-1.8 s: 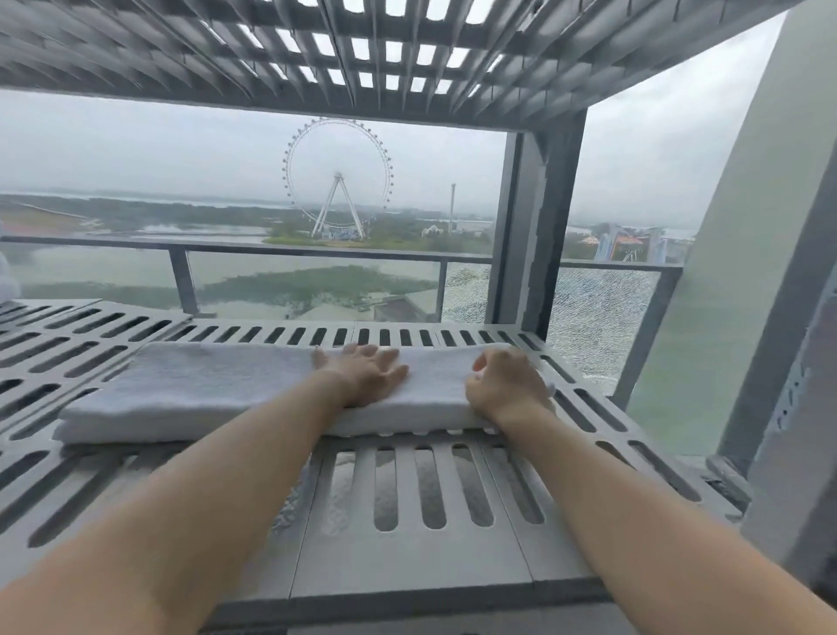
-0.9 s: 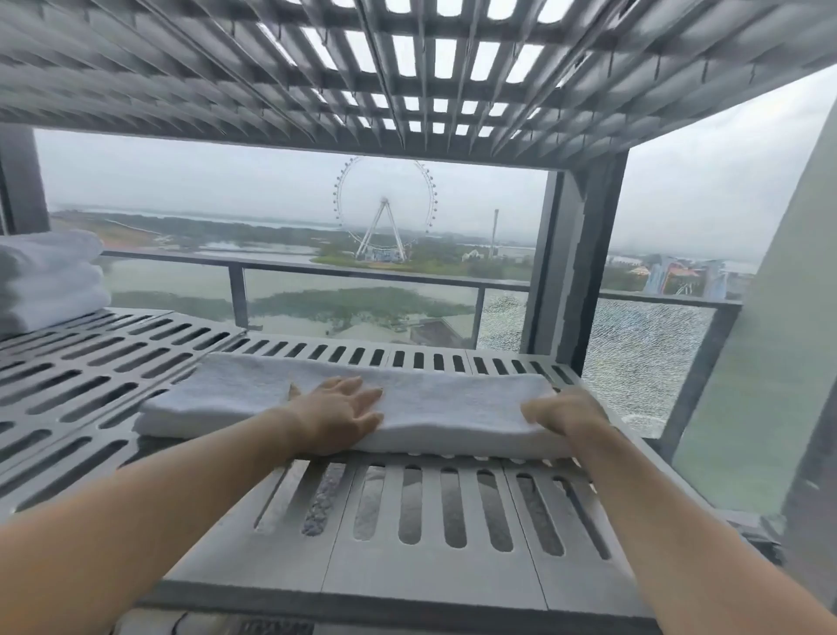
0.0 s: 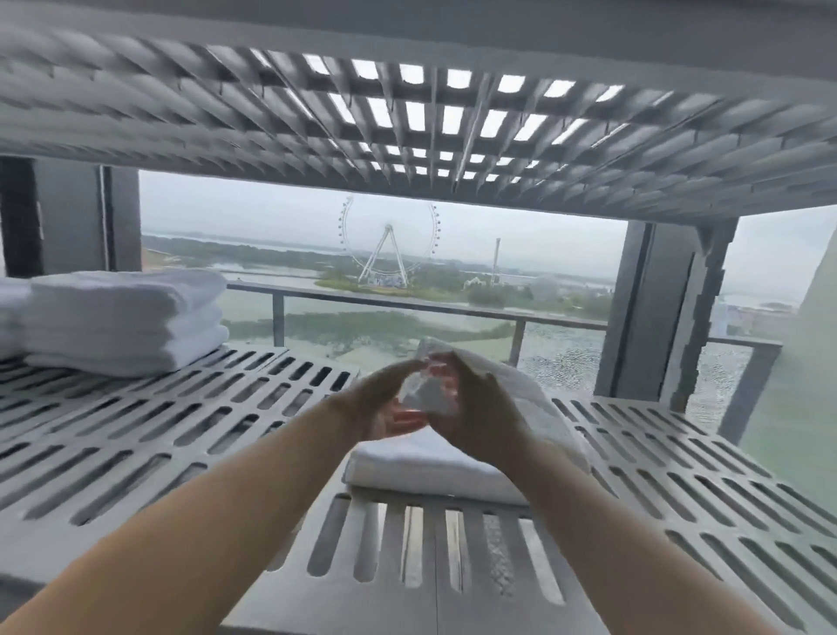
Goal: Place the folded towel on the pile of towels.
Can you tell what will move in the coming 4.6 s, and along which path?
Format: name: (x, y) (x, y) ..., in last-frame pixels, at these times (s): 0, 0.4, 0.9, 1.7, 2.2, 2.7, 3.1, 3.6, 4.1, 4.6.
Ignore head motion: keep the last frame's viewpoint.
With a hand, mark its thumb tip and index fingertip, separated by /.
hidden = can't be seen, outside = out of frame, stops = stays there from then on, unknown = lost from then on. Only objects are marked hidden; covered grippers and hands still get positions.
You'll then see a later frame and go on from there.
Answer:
white folded towel: (464, 432) (452, 428) (449, 427) (440, 434) (442, 434) (445, 434) (442, 433) (448, 437) (440, 443) (425, 440)
left hand: (442, 364)/(439, 384) (417, 381)/(417, 384) (434, 368)/(411, 331) (392, 423)/(349, 428) (416, 427)/(365, 405) (389, 431)/(404, 413) (375, 431)/(387, 421) (412, 375)/(411, 363) (380, 374)/(363, 386) (374, 393)/(341, 377)
right hand: (424, 411)/(428, 356) (530, 445)/(538, 403) (535, 439)/(537, 392) (527, 450)/(515, 421) (531, 433)/(519, 420) (537, 442)/(525, 426) (526, 459)/(487, 408) (495, 374)/(481, 366) (429, 391)/(447, 395) (421, 378)/(428, 383)

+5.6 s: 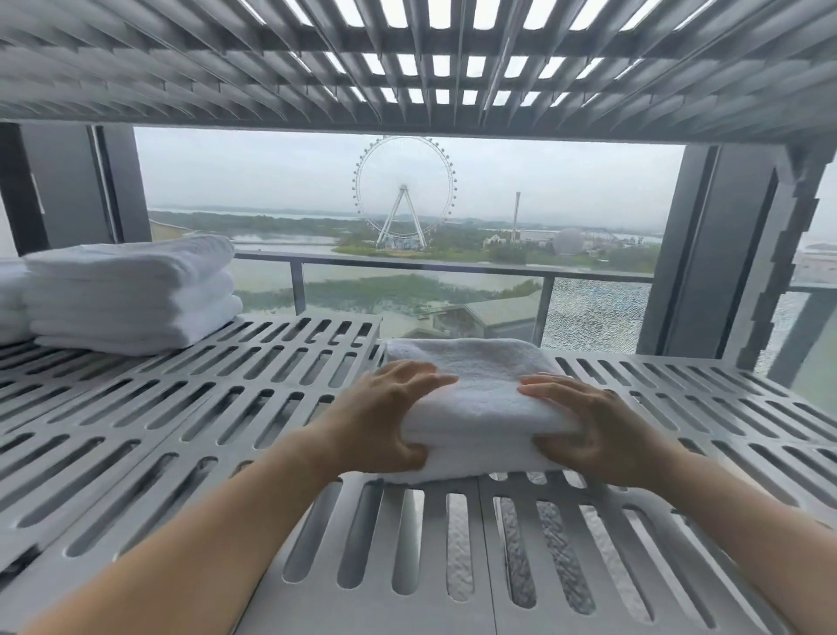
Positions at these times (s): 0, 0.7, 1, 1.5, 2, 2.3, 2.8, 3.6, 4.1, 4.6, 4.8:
white folded towel: (473, 403) (471, 396) (490, 397) (491, 397) (493, 398) (493, 395) (492, 395) (489, 396) (490, 406) stops
left hand: (428, 448)/(459, 371) (416, 445)/(411, 340) (415, 443)/(394, 385) (414, 432)/(409, 387) (408, 415)/(400, 382) (411, 416)/(392, 386) (417, 406)/(396, 382) (401, 401)/(409, 376) (458, 354)/(465, 371) (482, 389)/(478, 361) (485, 364)/(467, 347)
right hand: (536, 446)/(516, 390) (508, 435)/(516, 395) (427, 415)/(437, 390) (426, 418)/(437, 402) (443, 345)/(456, 356) (431, 382)/(437, 383) (418, 399)/(418, 369) (422, 414)/(415, 383) (533, 349)/(507, 343) (499, 378)/(486, 356) (498, 374)/(483, 354)

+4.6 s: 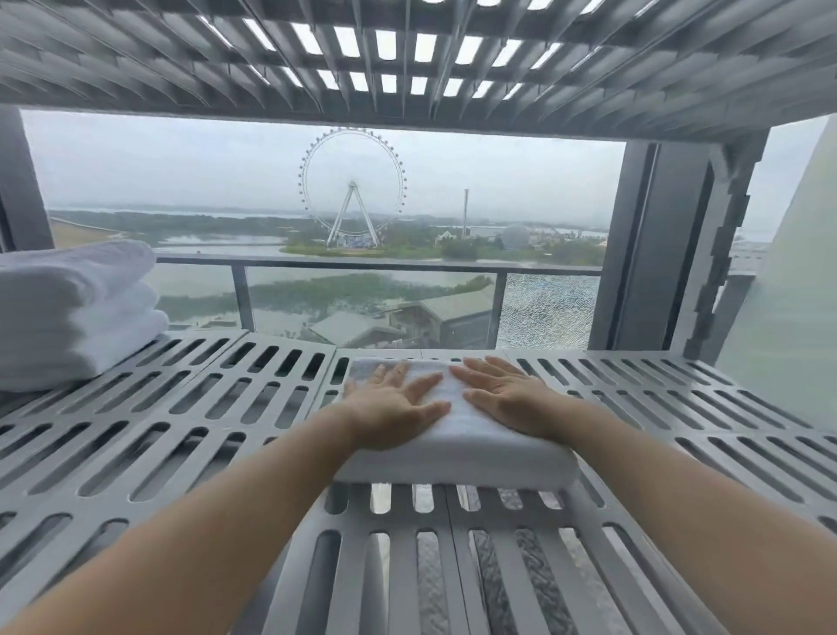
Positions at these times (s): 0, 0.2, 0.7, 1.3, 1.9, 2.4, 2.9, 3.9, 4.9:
white folded towel: (455, 424) (451, 424) (450, 415) (445, 413) (446, 411) (447, 414) (467, 423) (468, 415) (453, 455)
left hand: (447, 404)/(441, 371) (449, 376)/(427, 356) (422, 371)/(418, 341) (413, 452)/(444, 396) (383, 433)/(437, 390) (411, 474)/(436, 398) (461, 389)/(446, 393) (411, 480)/(441, 406) (395, 495)/(428, 417)
right hand: (464, 389)/(449, 365) (462, 385)/(446, 363) (477, 367)/(469, 361) (520, 446)/(486, 399) (539, 436)/(493, 391) (491, 486)/(474, 392) (479, 384)/(463, 384) (502, 488)/(483, 424) (510, 481)/(492, 431)

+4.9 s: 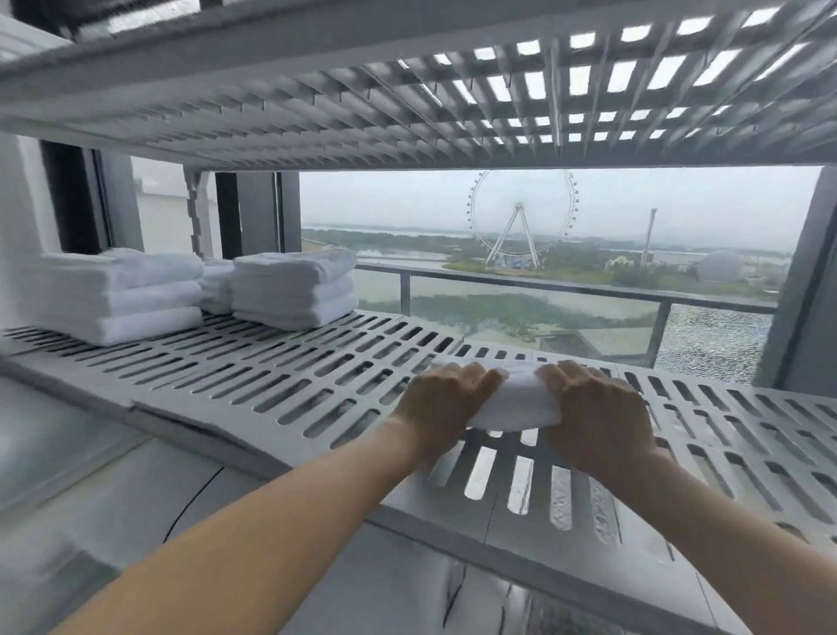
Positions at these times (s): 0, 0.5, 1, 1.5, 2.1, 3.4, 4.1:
white folded towel: (513, 395) (333, 362) (194, 335) (225, 337) (198, 277) (179, 217) (207, 251)
left hand: (470, 410)/(499, 368) (260, 381)/(315, 340) (127, 336)/(171, 305) (191, 370)/(212, 336) (171, 280)/(192, 258) (152, 199)/(175, 191) (187, 263)/(203, 245)
right hand: (552, 424)/(545, 387) (383, 393)/(381, 351) (229, 349)/(228, 314) (246, 358)/(237, 334) (220, 290)/(214, 267) (197, 219)/(194, 201) (211, 263)/(218, 246)

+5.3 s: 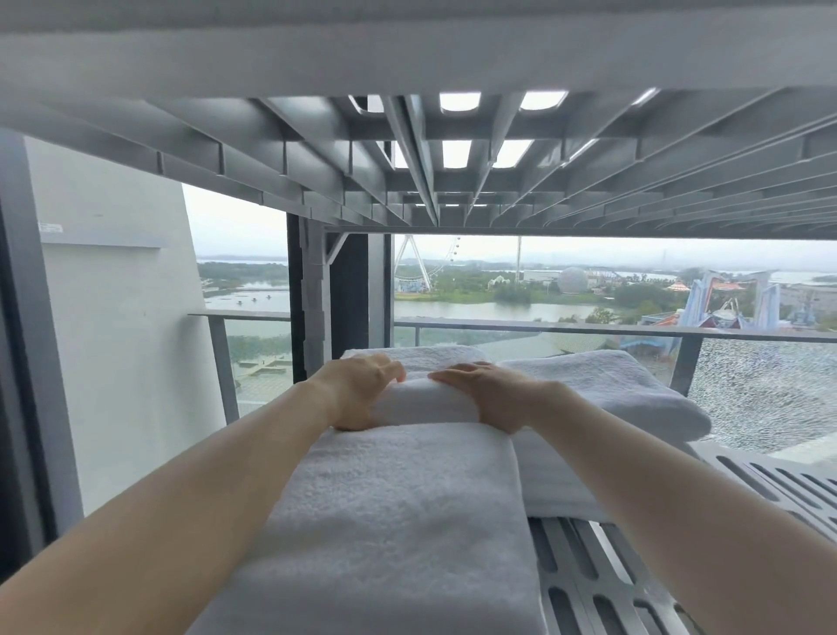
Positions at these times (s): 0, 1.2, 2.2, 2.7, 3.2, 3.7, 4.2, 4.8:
white folded towel: (416, 384) (432, 380) (421, 382) (431, 379) (413, 381) (413, 381) (436, 381) (417, 375)
left hand: (380, 410)/(404, 377) (492, 424)/(509, 380) (448, 416)/(484, 378) (456, 395)/(477, 365) (548, 474)/(585, 395) (567, 461)/(592, 397) (486, 417)/(468, 372) (399, 408)/(427, 360)
right hand: (468, 425)/(429, 374) (523, 429)/(509, 384) (542, 438)/(513, 404) (613, 478)/(574, 380) (650, 464)/(608, 389) (653, 477)/(624, 402) (489, 382)/(476, 377) (457, 349)/(461, 349)

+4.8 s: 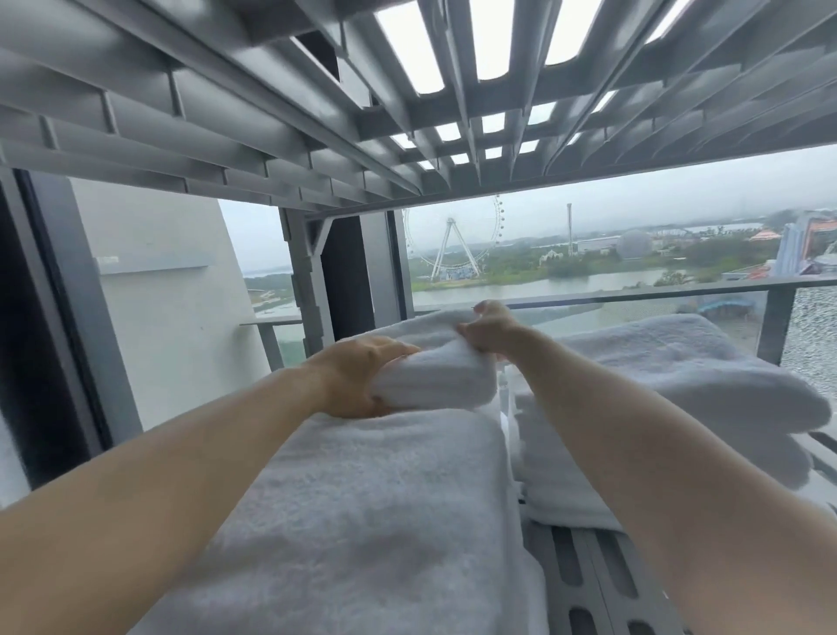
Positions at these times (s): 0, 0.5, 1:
white folded towel: (416, 363) (401, 370) (397, 371)
left hand: (392, 401)/(422, 345) (356, 394)/(402, 356) (367, 408)/(385, 363)
right hand: (460, 330)/(467, 329) (436, 404)/(431, 362) (444, 398)/(413, 356)

